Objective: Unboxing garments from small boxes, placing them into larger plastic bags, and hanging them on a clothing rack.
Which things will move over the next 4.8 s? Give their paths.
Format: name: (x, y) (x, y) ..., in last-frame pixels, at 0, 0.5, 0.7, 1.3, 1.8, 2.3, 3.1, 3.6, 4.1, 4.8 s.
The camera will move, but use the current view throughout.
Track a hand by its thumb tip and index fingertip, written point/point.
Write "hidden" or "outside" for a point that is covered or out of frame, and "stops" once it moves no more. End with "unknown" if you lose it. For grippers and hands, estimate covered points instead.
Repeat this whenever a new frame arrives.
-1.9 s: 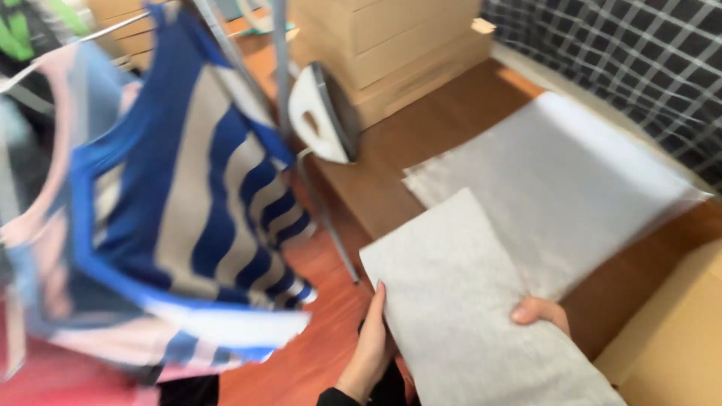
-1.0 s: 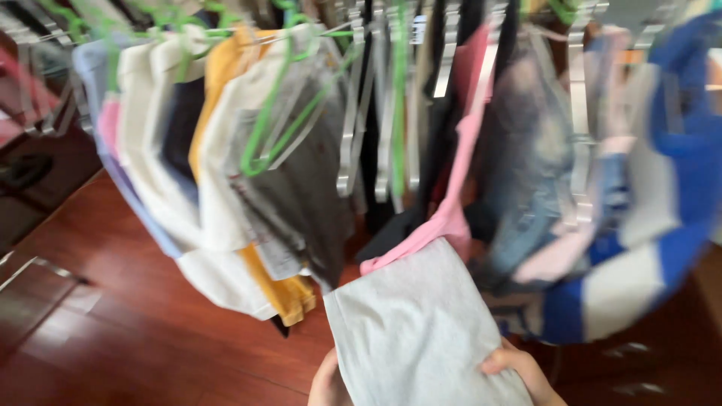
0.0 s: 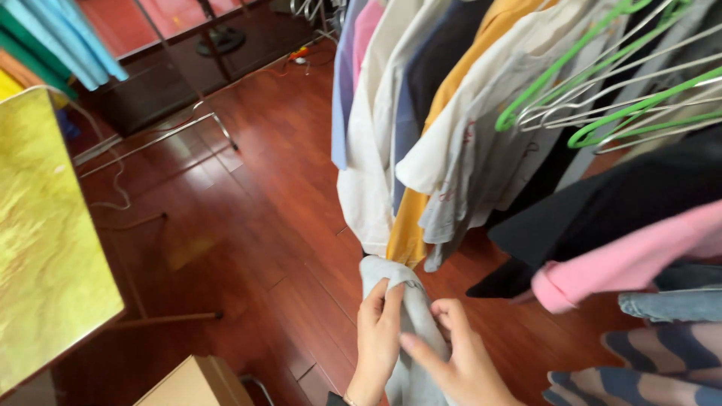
light grey T-shirt: (408, 327) (395, 322) (450, 287) (525, 323) (551, 383) outside (591, 362) (490, 253) (487, 278) (482, 331)
left hand: (397, 285)/(388, 310) (280, 312)/(297, 311) (326, 360)/(324, 367) (475, 325)/(482, 315) (578, 326)/(599, 318) outside (467, 243)/(491, 220) (478, 201)/(501, 191) (477, 215)/(498, 205) (466, 264)/(500, 264)
right hand: (407, 344)/(426, 317) (512, 264)/(506, 271) (529, 238)/(519, 248) (617, 249)/(594, 242) (582, 352)/(604, 360) outside (656, 361)/(652, 350) outside outside outside

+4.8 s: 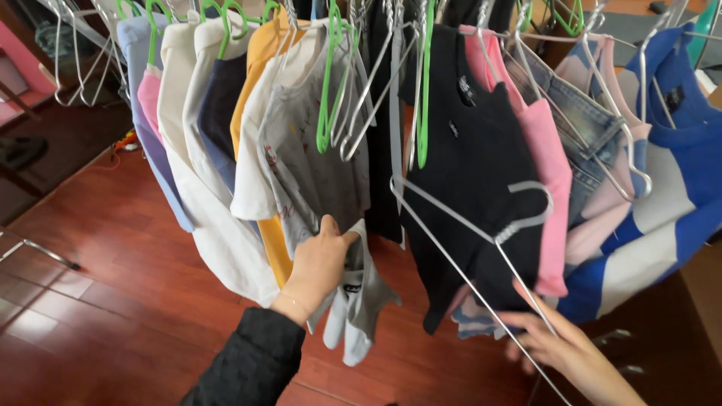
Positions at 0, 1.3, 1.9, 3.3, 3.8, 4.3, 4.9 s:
light grey T-shirt: (357, 299) (386, 367) (318, 362) (447, 157) (430, 178) (431, 197) hidden
silver wire hanger: (485, 265) (410, 299) (372, 306) (420, 47) (431, 50) (431, 50) hidden
bunch of empty green and wire hangers: (415, 90) (415, 90) (415, 90) (405, 112) (409, 98) (410, 88) hidden
left hand: (323, 253)/(348, 240) (336, 311)/(309, 311) (305, 305)/(293, 306) (403, 150)/(407, 149) (405, 180)/(414, 178) (506, 320)/(511, 323) outside
right hand: (529, 330)/(518, 285) (475, 374)/(480, 365) (435, 320)/(429, 311) (458, 68)/(456, 84) (463, 180)/(467, 145) outside unknown

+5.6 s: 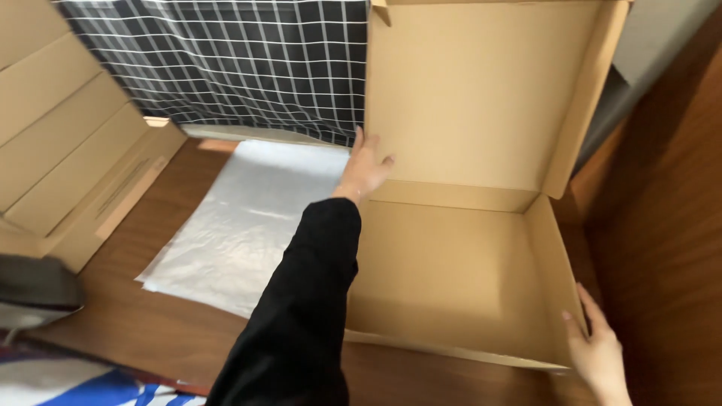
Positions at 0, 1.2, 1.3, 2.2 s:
brown cardboard box with hinged lid: (463, 237) (460, 286) (462, 291) (489, 291)
left hand: (390, 156)/(375, 137) (307, 309)/(341, 293) (318, 319)/(334, 305) (285, 288)/(312, 247)
right hand: (569, 317)/(580, 285) (628, 359)/(605, 346) (616, 367)/(602, 363) outside

